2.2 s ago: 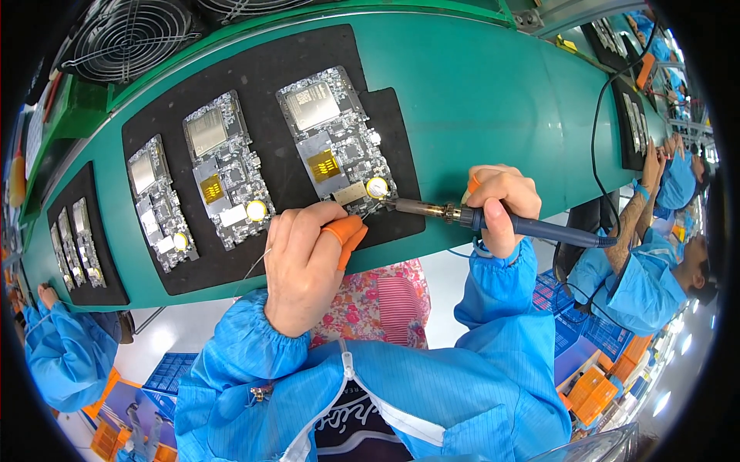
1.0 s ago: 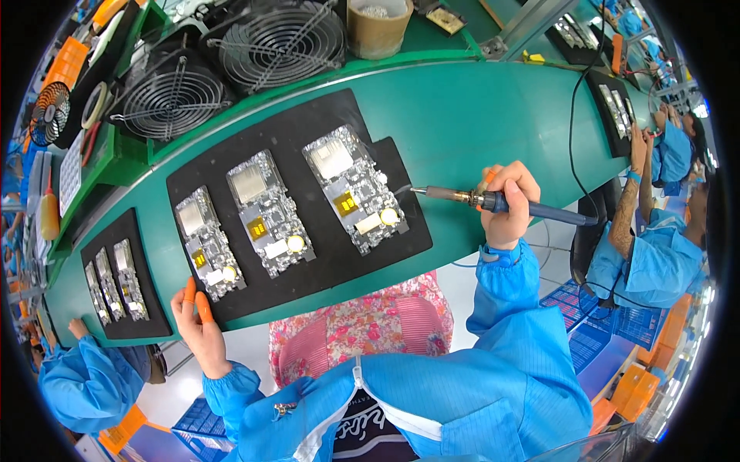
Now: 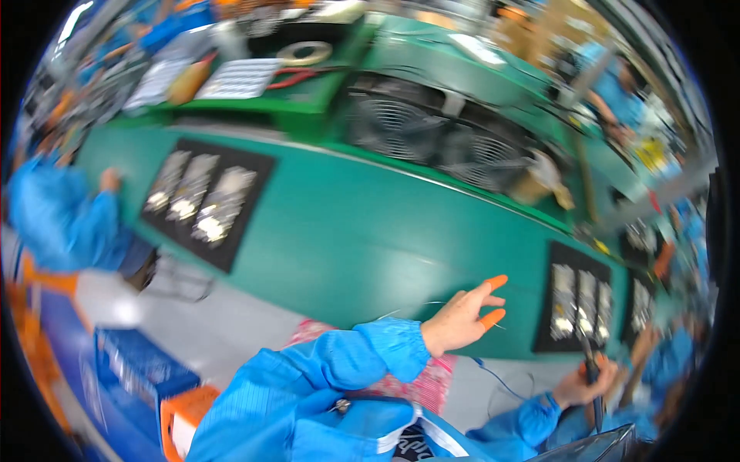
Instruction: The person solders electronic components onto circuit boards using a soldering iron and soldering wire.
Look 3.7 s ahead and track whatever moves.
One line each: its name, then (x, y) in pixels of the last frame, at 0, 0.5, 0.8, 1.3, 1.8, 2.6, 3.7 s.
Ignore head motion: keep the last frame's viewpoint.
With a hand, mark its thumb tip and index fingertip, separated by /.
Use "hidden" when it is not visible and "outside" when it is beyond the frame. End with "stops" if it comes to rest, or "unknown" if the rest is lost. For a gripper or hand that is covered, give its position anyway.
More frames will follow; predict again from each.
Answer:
soldering iron with blue handle: (592, 372) (580, 341) (570, 319) (551, 331) (534, 332) (470, 307) (465, 311)
thin solder wire: (430, 304) hidden hidden hidden hidden (378, 290) (383, 292)
black foam mat with three circuit boards: (202, 194) (217, 191) (221, 195) (357, 239) (432, 256) stops
left hand: (494, 312)/(496, 280) (155, 211)/(143, 201) (157, 210)/(151, 193) (261, 267)/(248, 238) (314, 266)/(311, 242) (360, 291)/(362, 285) (364, 299)/(366, 292)
right hand: (605, 369)/(598, 366) (592, 312)/(577, 313) (596, 327)/(583, 322) (568, 321)/(555, 325) (552, 320)/(538, 325) (465, 290)/(462, 294) (454, 296)/(455, 300)

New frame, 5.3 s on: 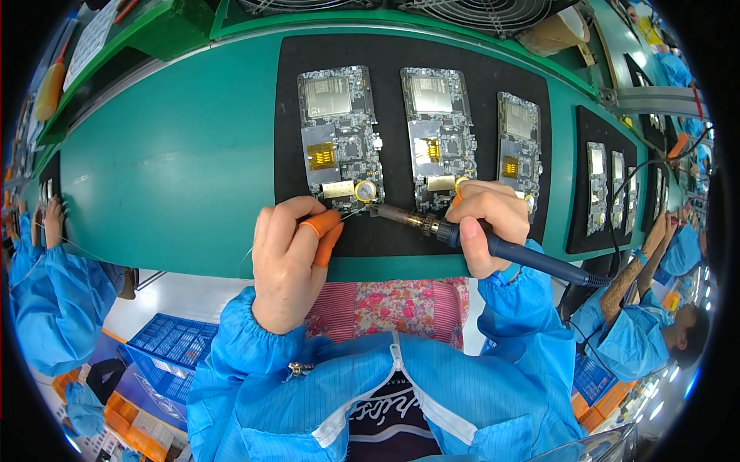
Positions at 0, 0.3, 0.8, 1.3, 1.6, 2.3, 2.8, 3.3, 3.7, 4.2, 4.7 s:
soldering iron with blue handle: (480, 240) (479, 240) (479, 241) (541, 238) (555, 231) (549, 240) (548, 239) (551, 235) (547, 242) stops
thin solder wire: (350, 215) (359, 210) (360, 213) (386, 211) (404, 210) (445, 208) (450, 203) (434, 208) (434, 210) (442, 204) (450, 203)
left hand: (331, 228)/(329, 217) (346, 221)/(343, 209) (343, 226)/(347, 197) (310, 226)/(321, 199) (376, 219)/(378, 210) (426, 216)/(426, 211) (434, 212)/(437, 206) (419, 218)/(420, 206) (409, 221)/(414, 212) (418, 216)/(423, 207) (426, 217)/(432, 207)
right hand: (460, 223)/(460, 220) (459, 223)/(461, 221) (462, 223)/(464, 220) (556, 226)/(537, 217) (563, 217)/(547, 214) (543, 220)/(538, 222) (543, 219)/(538, 221) (550, 219)/(543, 222) (542, 223)/(536, 224) (535, 221)/(532, 223) (534, 223)/(531, 223)

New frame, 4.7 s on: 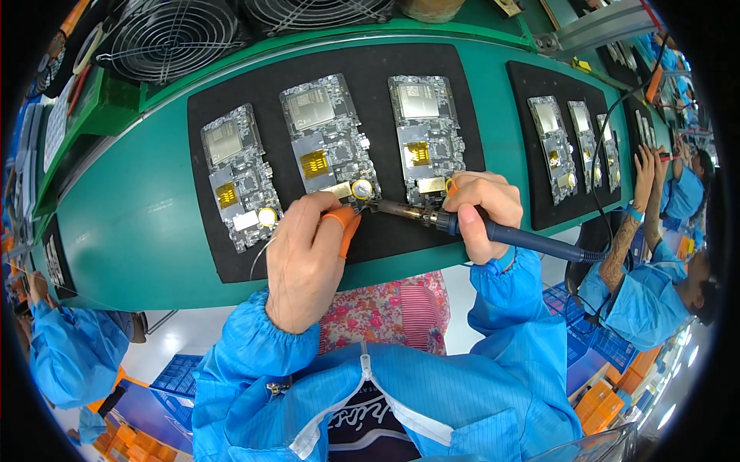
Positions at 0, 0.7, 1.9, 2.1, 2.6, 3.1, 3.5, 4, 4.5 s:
soldering iron with blue handle: (474, 226) (518, 167) (483, 236) (482, 236) (480, 237) (477, 243) (475, 244) (475, 244) (489, 242)
thin solder wire: (362, 209) (305, 252) (357, 237) (358, 234) (367, 226) (351, 237) (350, 235) (359, 230) (271, 278)
black foam mat with three circuit boards: (327, 151) (321, 158) (264, 174) stops
left hand: (343, 228)/(339, 218) (282, 274)/(266, 266) (338, 257)/(327, 250) (341, 251)/(331, 245) (349, 244)/(346, 234) (332, 256)/(326, 244) (335, 251)/(328, 240) (342, 245)/(339, 236) (255, 247)/(228, 230)
right hand: (456, 209)/(458, 209) (541, 153)/(516, 161) (469, 220)/(469, 222) (469, 218)/(469, 222) (467, 218)/(466, 222) (473, 227)/(468, 226) (461, 226)/(461, 228) (462, 226)/(463, 230) (487, 225)/(476, 223)

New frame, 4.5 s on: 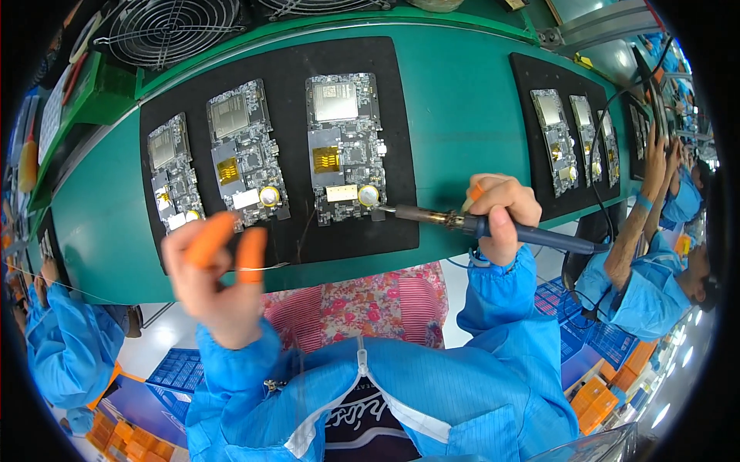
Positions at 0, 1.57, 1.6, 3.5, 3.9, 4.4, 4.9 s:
soldering iron with blue handle: (491, 228) (602, 261) (604, 259) (520, 73) (527, 94) (547, 110) (534, 111)
thin solder wire: (266, 268) (469, 177) (476, 172) (109, 307) (64, 267) hidden hidden
black foam mat with three circuit boards: (262, 157) (538, 127) (541, 128) hidden hidden (641, 129) (641, 129)
left hand: (249, 235)/(221, 217) (449, 165)/(435, 141) (465, 164)/(451, 139) (166, 328)/(162, 324) (166, 319)/(148, 326) (126, 176)/(127, 163) (128, 174)/(131, 162)
right hand: (490, 209)/(477, 208) (620, 250)/(603, 243) (624, 253)/(605, 246) (554, 81)/(535, 90) (554, 85)/(539, 86) (578, 100)/(556, 100) (570, 101)/(545, 103)

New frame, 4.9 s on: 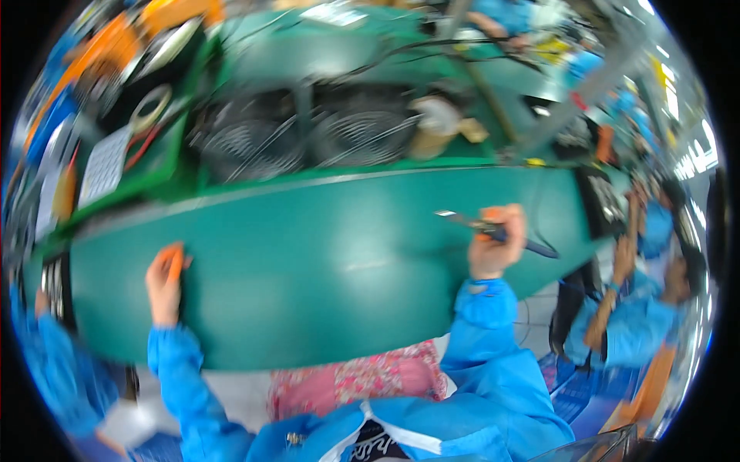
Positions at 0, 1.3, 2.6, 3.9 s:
soldering iron with blue handle: (495, 231) (484, 235) (499, 223) (469, 312)
thin solder wire: hidden hidden (111, 340) (295, 360)
black foam mat with three circuit boards: (55, 289) hidden (124, 291) (267, 306)
left hand: (178, 257)/(180, 247) (176, 251)/(179, 250) (150, 356)/(154, 367) (295, 372)/(319, 373)
right hand: (519, 218)/(503, 223) (493, 218)/(476, 225) (518, 213)/(504, 218) (497, 294)/(479, 299)

